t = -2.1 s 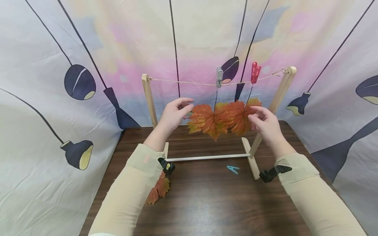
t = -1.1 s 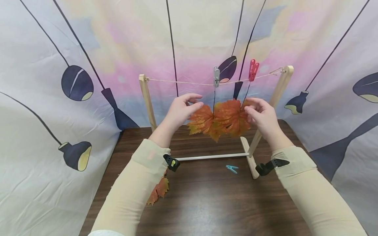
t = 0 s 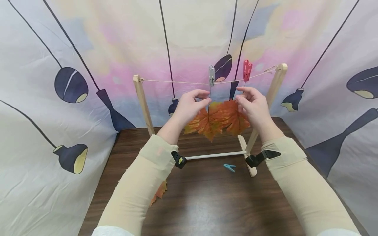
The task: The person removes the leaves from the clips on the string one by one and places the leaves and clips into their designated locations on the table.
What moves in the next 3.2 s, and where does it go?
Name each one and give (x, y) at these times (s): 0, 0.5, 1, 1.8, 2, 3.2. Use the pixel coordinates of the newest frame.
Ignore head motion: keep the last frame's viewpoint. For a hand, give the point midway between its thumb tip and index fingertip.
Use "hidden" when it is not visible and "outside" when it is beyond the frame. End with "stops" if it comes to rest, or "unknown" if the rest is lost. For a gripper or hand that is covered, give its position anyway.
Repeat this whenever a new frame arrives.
right hand: (232, 92) (224, 81) (214, 74) (208, 67) (207, 67) (211, 67)

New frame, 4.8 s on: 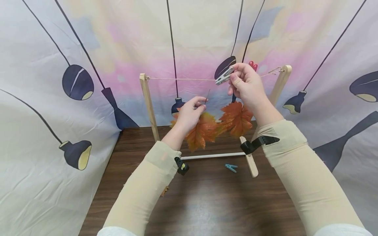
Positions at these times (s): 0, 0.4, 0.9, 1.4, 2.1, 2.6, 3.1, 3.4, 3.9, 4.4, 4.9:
gray clothespin: (224, 77) (224, 82) (225, 89) (227, 98) (228, 112) (229, 126) (229, 132) (230, 137) (230, 143) (235, 145) (237, 148)
orange-yellow maple leaf: (200, 129) (199, 130) (197, 133) (196, 136) (192, 142) (190, 148) (187, 154) (185, 158) (179, 164) (173, 169) (165, 172)
left hand: (202, 102) (200, 103) (197, 105) (196, 108) (194, 116) (192, 121) (190, 127) (188, 130) (183, 136) (179, 142) (173, 147)
right hand: (226, 71) (227, 75) (228, 84) (229, 94) (231, 109) (230, 124) (231, 131) (231, 135) (231, 142) (236, 144) (239, 148)

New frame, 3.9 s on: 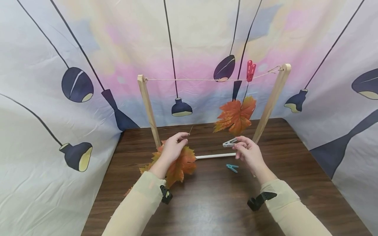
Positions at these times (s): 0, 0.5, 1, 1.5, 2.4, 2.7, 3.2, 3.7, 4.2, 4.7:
gray clothespin: (230, 143) (235, 145) (238, 148) (237, 151) (238, 158) (238, 161) (236, 167) (236, 173) (235, 176) (235, 177)
orange-yellow maple leaf: (179, 165) (174, 168) (166, 172) (160, 173) (157, 175) (157, 178) stops
left hand: (183, 137) (179, 143) (173, 148) (169, 153) (165, 162) (164, 164) stops
right hand: (232, 142) (236, 145) (239, 148) (239, 151) (239, 159) (238, 162) (237, 168) (237, 173) (235, 177) (236, 178)

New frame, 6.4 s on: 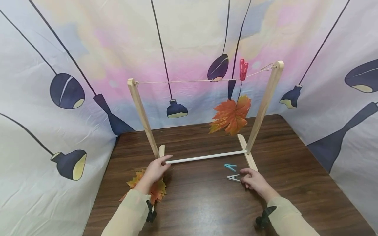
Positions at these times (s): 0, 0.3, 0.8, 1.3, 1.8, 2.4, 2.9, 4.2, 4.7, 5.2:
left hand: (166, 160) (168, 157) (171, 152) (176, 145) (178, 139) (179, 132) (183, 127) (194, 113) (200, 108) (205, 102)
right hand: (237, 177) (238, 172) (239, 166) (242, 157) (243, 147) (245, 137) (246, 132) (248, 117) (249, 111) (248, 103)

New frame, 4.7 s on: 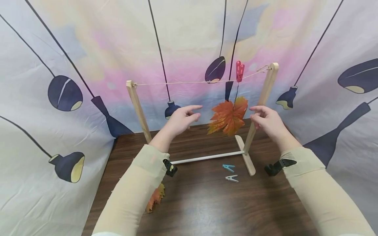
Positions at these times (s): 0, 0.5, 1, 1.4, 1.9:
left hand: (198, 109) (202, 103) (210, 100) (220, 98) (227, 93)
right hand: (246, 112) (245, 104) (242, 92) (243, 83) (240, 69)

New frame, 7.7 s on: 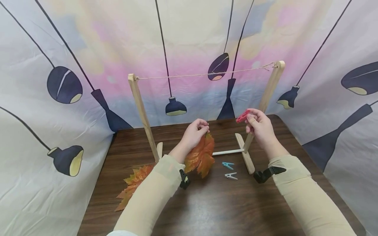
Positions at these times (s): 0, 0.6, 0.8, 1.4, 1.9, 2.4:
red clothespin: (243, 117) (241, 125) (240, 128) (237, 146) (236, 152) (234, 156)
orange-red maple leaf: (201, 155) (196, 159) (193, 162) (182, 166) (173, 168) (163, 173)
left hand: (203, 126) (196, 132) (192, 133) (182, 139) (175, 143) (168, 147)
right hand: (242, 112) (240, 121) (239, 125) (235, 144) (234, 151) (233, 157)

